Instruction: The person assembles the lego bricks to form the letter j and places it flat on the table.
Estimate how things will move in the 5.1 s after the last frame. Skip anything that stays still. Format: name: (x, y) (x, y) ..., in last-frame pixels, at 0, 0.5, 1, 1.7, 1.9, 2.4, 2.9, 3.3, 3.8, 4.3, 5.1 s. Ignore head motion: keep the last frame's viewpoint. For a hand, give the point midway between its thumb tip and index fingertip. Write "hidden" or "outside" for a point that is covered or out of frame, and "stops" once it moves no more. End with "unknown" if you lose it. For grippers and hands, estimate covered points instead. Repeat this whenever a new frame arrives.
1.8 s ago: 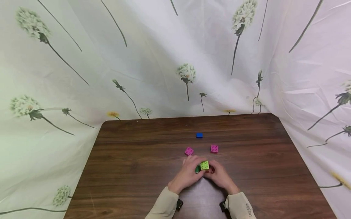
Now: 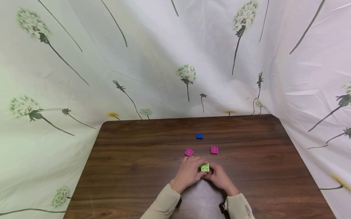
left hand: (200, 168) (200, 168) (199, 168) (197, 162) (185, 153) (180, 153) (184, 152) (183, 153) (180, 155) (179, 154) (178, 152)

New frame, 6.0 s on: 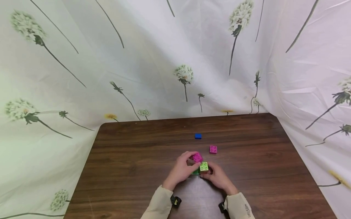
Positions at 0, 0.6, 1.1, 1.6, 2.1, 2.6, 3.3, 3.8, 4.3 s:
magenta square brick: (197, 158) (203, 163) stops
left hand: (192, 158) (198, 163) stops

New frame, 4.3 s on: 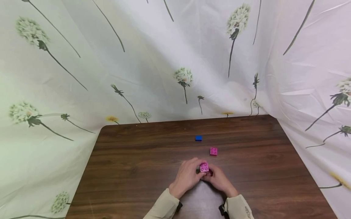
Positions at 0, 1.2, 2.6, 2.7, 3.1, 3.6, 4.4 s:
left hand: (198, 167) (185, 167) (184, 170) stops
right hand: (194, 173) (194, 171) (207, 150) (207, 150) (206, 152) stops

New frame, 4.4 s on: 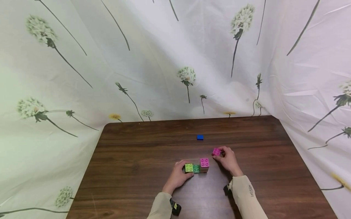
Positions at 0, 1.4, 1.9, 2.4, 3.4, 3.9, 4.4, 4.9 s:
magenta square brick: (217, 152) (220, 151) (218, 149) (208, 154) (205, 160) stops
right hand: (209, 153) (212, 151) (209, 149) (200, 153) (195, 161) stops

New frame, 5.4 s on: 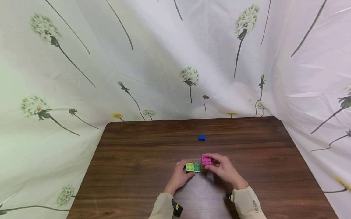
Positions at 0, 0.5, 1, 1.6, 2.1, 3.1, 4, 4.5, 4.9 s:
magenta square brick: (206, 161) (207, 160) (207, 160) (206, 161) (206, 160) (206, 161) (206, 157) (206, 155) (206, 153)

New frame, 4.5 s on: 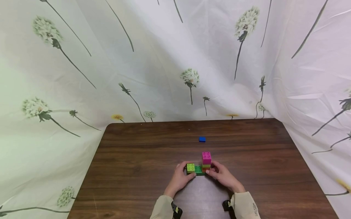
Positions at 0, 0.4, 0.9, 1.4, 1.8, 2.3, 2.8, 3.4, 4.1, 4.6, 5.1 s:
lime green square brick: (206, 166) (206, 164) (206, 162) (207, 161) (206, 159) stops
magenta square brick: (207, 162) (206, 161) (206, 158) (206, 156) (206, 155) stops
magenta square brick: (207, 156) (206, 155) (206, 151) (206, 151) (206, 150) stops
right hand: (199, 166) (199, 166) (199, 166) (199, 166) (200, 166) (199, 165) (199, 166) (199, 166) (199, 166) (201, 161) (204, 146)

